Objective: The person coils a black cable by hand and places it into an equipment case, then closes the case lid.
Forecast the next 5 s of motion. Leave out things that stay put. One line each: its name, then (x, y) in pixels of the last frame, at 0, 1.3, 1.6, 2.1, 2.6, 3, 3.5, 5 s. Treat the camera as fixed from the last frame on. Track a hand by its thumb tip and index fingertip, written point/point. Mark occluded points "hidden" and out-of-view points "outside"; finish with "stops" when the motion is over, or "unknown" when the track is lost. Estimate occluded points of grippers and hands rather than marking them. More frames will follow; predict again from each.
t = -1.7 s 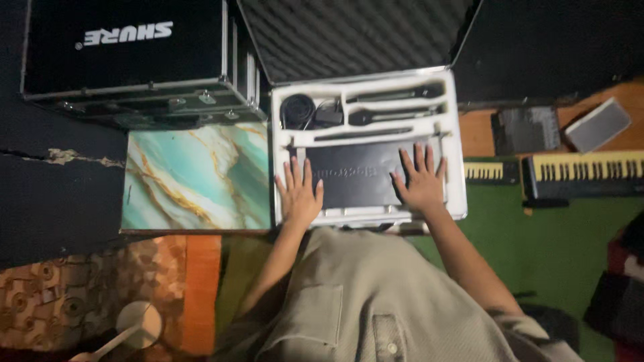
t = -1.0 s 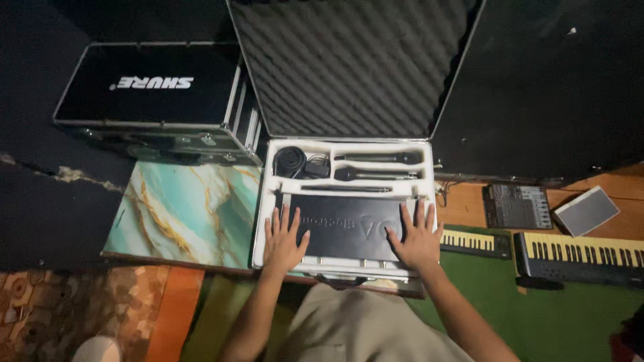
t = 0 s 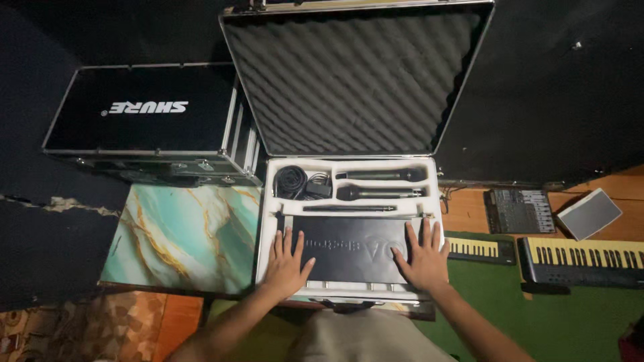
gold QA Electronic equipment case: (350, 169) (332, 97) (331, 95) (345, 150) (344, 214) (343, 223) (342, 224) (341, 228)
left hand: (313, 260)/(300, 231) outside outside (329, 81)/(315, 53) (330, 220)/(321, 195) (331, 280)/(327, 245) (327, 296)/(328, 247) (315, 277)/(311, 251)
right hand: (394, 251)/(409, 222) outside outside (392, 81)/(400, 46) (394, 219)/(399, 192) (378, 283)/(385, 242) (367, 296)/(363, 248) (388, 268)/(397, 248)

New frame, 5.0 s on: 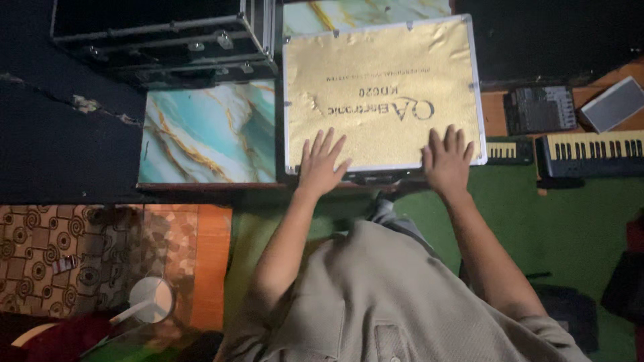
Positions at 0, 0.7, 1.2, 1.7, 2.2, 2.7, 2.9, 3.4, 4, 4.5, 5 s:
left hand: (349, 161)/(343, 136) (314, 177)/(313, 181) (313, 179)/(313, 179) (335, 177)/(314, 157) (325, 180)/(314, 151) (321, 179)/(314, 150) (321, 179)/(313, 152) (330, 181)/(298, 149) (295, 155)/(280, 144) (297, 154)/(292, 138) (336, 175)/(321, 136)
right hand: (425, 149)/(435, 130) (447, 170)/(450, 171) (447, 172)/(444, 174) (438, 171)/(449, 176) (440, 173)/(487, 140) (451, 174)/(479, 157) (448, 173)/(478, 155) (457, 178)/(475, 156) (462, 152)/(486, 130) (455, 160)/(477, 129) (432, 169)/(457, 133)

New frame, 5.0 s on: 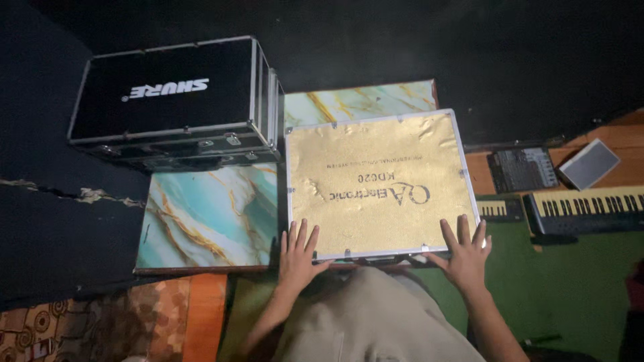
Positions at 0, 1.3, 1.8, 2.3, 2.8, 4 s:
gold QA Electronic equipment case: (377, 185) (378, 151) (376, 136) (377, 137) (377, 138) (371, 135)
left hand: (331, 262)/(316, 225) (323, 226)/(321, 189) (324, 212)/(320, 170) (350, 213)/(341, 170) (361, 215)/(351, 175) (336, 181)/(316, 152)
right hand: (423, 255)/(443, 221) (428, 221)/(439, 190) (420, 206)/(434, 175) (395, 217)/(404, 177) (394, 215)/(402, 180) (419, 179)/(432, 155)

